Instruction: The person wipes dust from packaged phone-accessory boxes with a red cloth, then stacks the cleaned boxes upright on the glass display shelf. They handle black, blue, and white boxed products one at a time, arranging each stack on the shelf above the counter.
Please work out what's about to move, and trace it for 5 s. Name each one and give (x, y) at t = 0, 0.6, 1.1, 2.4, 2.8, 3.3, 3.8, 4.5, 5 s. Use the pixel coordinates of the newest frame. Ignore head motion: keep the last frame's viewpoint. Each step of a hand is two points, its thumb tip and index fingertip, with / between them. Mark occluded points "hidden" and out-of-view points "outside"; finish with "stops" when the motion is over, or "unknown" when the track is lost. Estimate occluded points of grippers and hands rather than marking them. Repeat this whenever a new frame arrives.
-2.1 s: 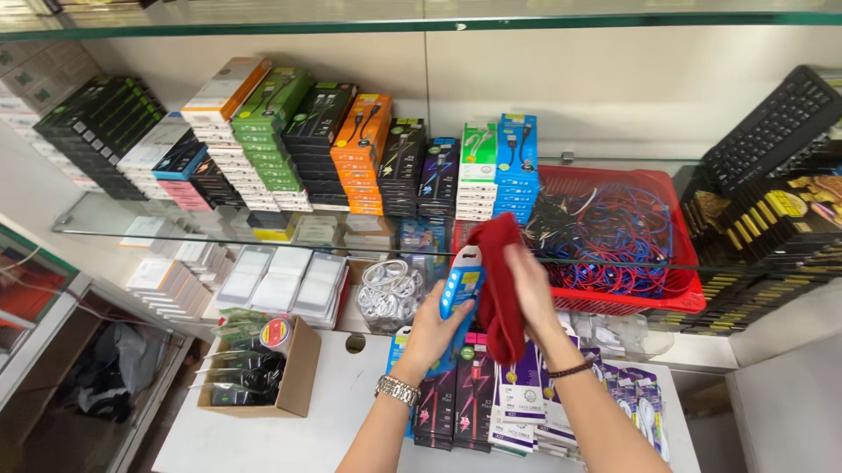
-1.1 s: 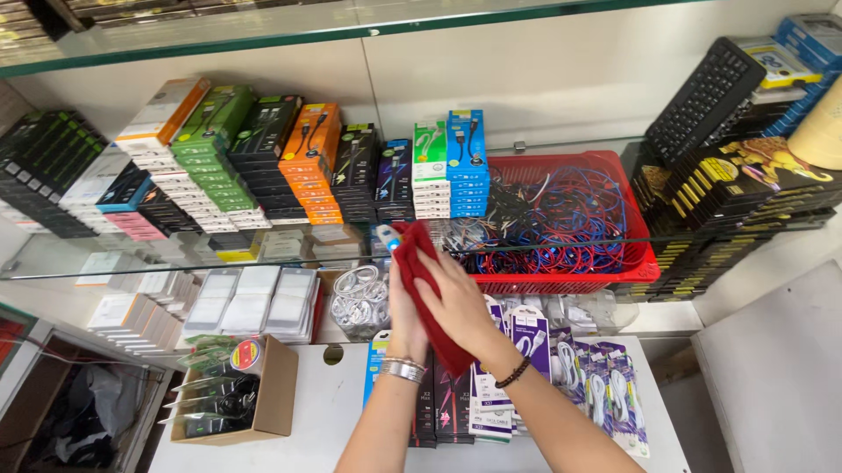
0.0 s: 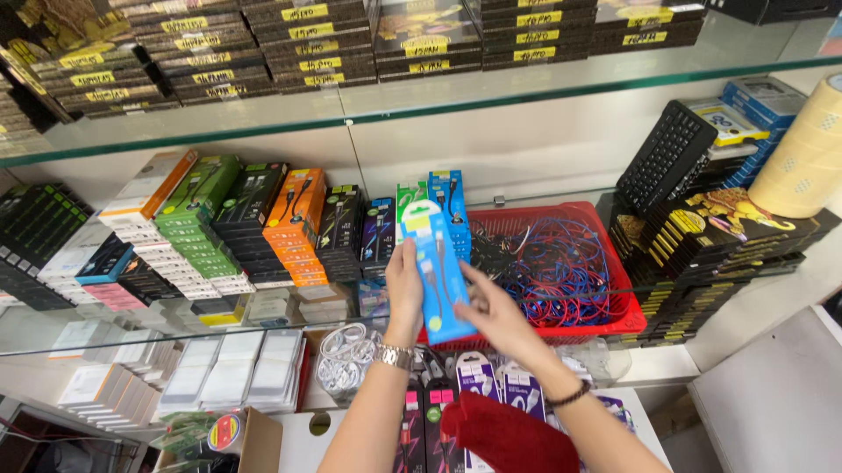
red cloth: (510, 434) (510, 434) (510, 434) (379, 414) (439, 371) (445, 401) (431, 410) (483, 431) (491, 440)
blue cable box: (437, 273) (449, 210) (447, 210) (452, 201) stops
blue cable box: hidden hidden hidden (360, 393) (408, 388) (404, 380) (373, 365) (380, 358) (438, 266)
left hand: (407, 242)/(421, 242) (431, 218)/(421, 208) (429, 237)/(408, 218) (341, 362)/(385, 354) (418, 367)/(400, 352) (402, 332)/(382, 318) (339, 357)/(342, 349) (338, 332)/(343, 326) (425, 225)/(411, 225)
right hand: (458, 308)/(461, 267) (456, 224)/(455, 214) (457, 219)/(476, 206) (379, 429)/(372, 389) (442, 319)/(433, 306) (433, 334)/(421, 335) (417, 376)/(435, 336) (470, 414)/(473, 391) (477, 308)/(470, 260)

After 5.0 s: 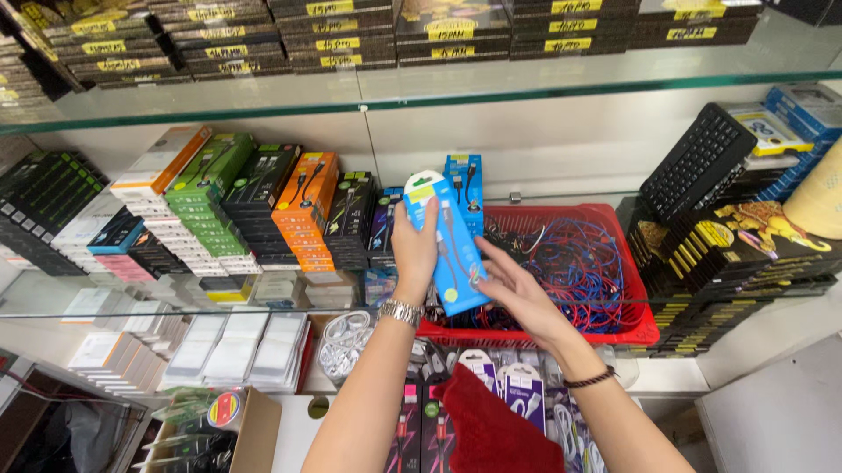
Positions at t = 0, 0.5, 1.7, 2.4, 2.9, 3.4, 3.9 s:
red cloth: (493, 427) (493, 427) (499, 449) (408, 372) (440, 344) (461, 417) (490, 413)
blue cable box: (445, 244) (468, 192) (470, 177) stops
blue cable box: hidden hidden (378, 454) (391, 376) (418, 362) (384, 340) (420, 333)
left hand: (435, 204)/(422, 204) (449, 208)/(434, 193) (384, 399)/(368, 412) (378, 326)/(411, 318) (434, 348)/(424, 330) (363, 296)/(363, 281) (397, 284)/(395, 275)
right hand: (481, 289)/(478, 242) (473, 208)/(492, 187) (495, 452)/(474, 377) (412, 371)/(413, 320) (439, 315)/(436, 294) (446, 374)/(438, 369) (438, 361)/(443, 348)

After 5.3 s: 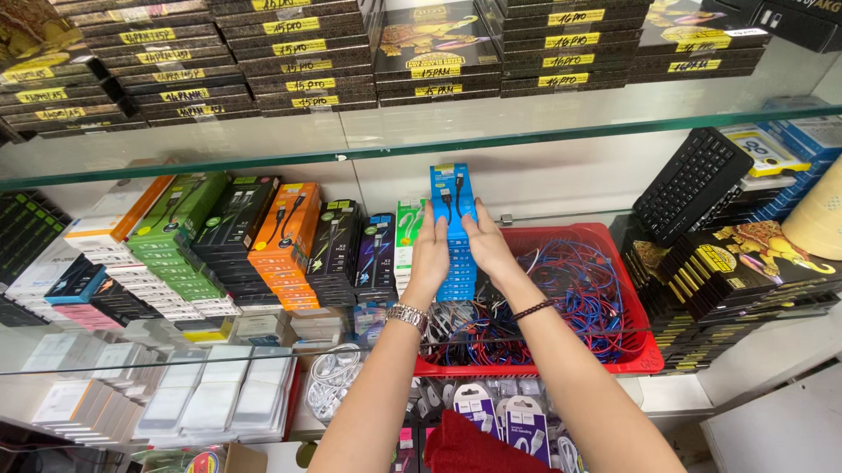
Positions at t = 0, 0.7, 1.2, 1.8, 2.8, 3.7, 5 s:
red cloth: (480, 449) (493, 463) (483, 426) (479, 349) (502, 454) (518, 398) (486, 463)
black and pink cable box: (407, 449) (407, 449) (378, 456) (441, 376) (429, 380) (473, 395) (478, 256)
left hand: (442, 215)/(426, 196) (393, 368)/(381, 381) (390, 413)/(382, 396) (453, 373)/(451, 364) (380, 318)/(430, 323) (439, 345)/(436, 338) (478, 332)/(463, 308)
right hand: (464, 213)/(475, 197) (466, 469)/(453, 386) (464, 396)/(466, 369) (468, 312)/(476, 291) (478, 402)/(468, 396) (478, 342)/(460, 327) (480, 303)/(486, 270)

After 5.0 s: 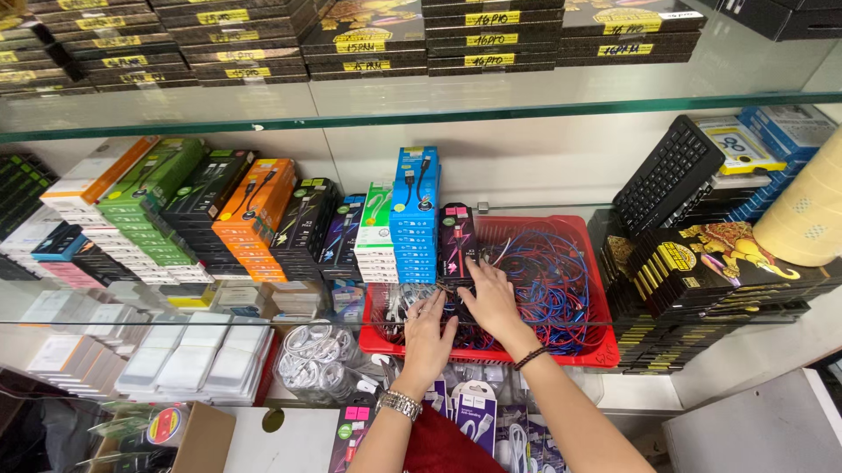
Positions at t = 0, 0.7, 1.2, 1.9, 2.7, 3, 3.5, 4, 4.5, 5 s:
red cloth: (447, 444) (464, 461) (469, 424) (441, 380) (454, 403) (446, 446) (448, 415) (456, 463) (457, 446) (457, 446)
black and pink cable box: (350, 438) (350, 438) (327, 433) (388, 423) (395, 366) (381, 366) (423, 373) (346, 353) (404, 384) (465, 242)
left hand: (454, 318)/(441, 293) (369, 360)/(352, 356) (369, 389)/(342, 373) (436, 384)/(427, 363) (399, 321)/(409, 313) (400, 318)/(365, 309) (423, 336)/(443, 326) (321, 319)/(340, 315) (392, 315)/(425, 315) (446, 292)/(433, 272)
right hand: (462, 291)/(471, 257) (444, 453)/(446, 383) (460, 403)/(466, 381) (444, 349)/(462, 317) (445, 359)/(455, 325) (427, 410)/(438, 382) (440, 351)/(455, 312) (435, 390)/(437, 377) (455, 379)/(443, 361) (473, 261)/(491, 241)

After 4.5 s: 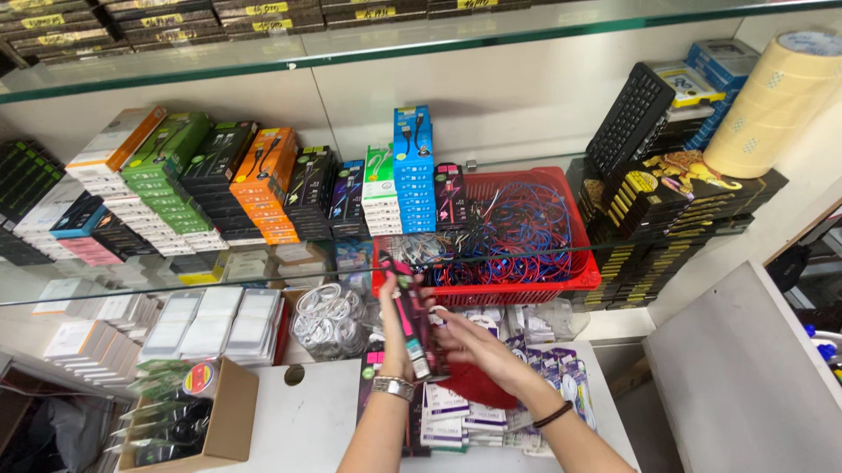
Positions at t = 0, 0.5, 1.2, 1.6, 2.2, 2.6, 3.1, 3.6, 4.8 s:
red cloth: (476, 381) (476, 381) (476, 381) (463, 360) (450, 353) (421, 332) (448, 300) (427, 276) (451, 306)
black and pink cable box: (412, 318) (455, 196) (446, 188) stops
black and pink cable box: (372, 381) (372, 381) (372, 381) (372, 381) (354, 356) (384, 335) (409, 291) (416, 310) (430, 304)
left hand: (391, 274)/(421, 275) (438, 253)/(425, 236) (393, 280)/(390, 269) (364, 329)/(356, 327) (378, 331)/(365, 324) (393, 280)/(427, 279) (429, 279)/(424, 275) (441, 299)/(434, 289) (415, 263)/(444, 263)
right hand: (453, 329)/(441, 316) (461, 224)/(476, 205) (445, 322)/(445, 293) (452, 351)/(458, 319) (445, 327)/(450, 310) (424, 303)/(431, 266) (449, 257)/(446, 239) (430, 287)/(430, 264) (432, 258)/(442, 222)

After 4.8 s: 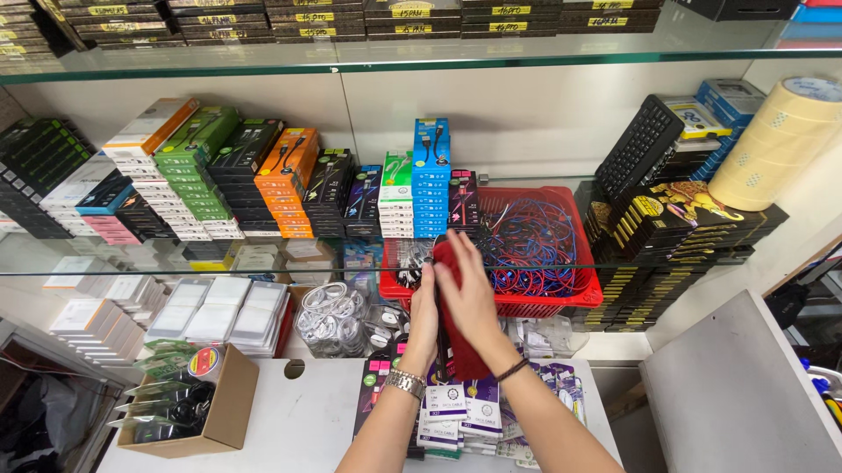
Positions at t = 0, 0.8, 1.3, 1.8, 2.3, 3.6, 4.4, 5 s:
red cloth: (458, 313) (466, 333) (448, 340) (464, 382) (464, 382) (464, 351) (443, 311) (439, 369)
black and pink cable box: (438, 309) (404, 291) (370, 291) (458, 261) (457, 212) (468, 195) stops
black and pink cable box: (372, 392) (372, 392) (372, 392) (372, 392) (372, 392) (351, 357) (417, 322) (389, 299)
left hand: (424, 270)/(451, 273) (392, 259)/(393, 262) (334, 269)/(368, 262) (447, 264)/(431, 246) (454, 281)/(449, 242) (364, 344)/(342, 344) (444, 328)/(438, 317) (380, 266)/(363, 264)
right hand: (442, 265)/(454, 232) (434, 297)/(442, 281) (447, 340)/(449, 321) (473, 306)/(477, 273) (461, 247)/(474, 221) (458, 344)/(463, 317) (447, 283)/(449, 272) (423, 342)/(430, 319)

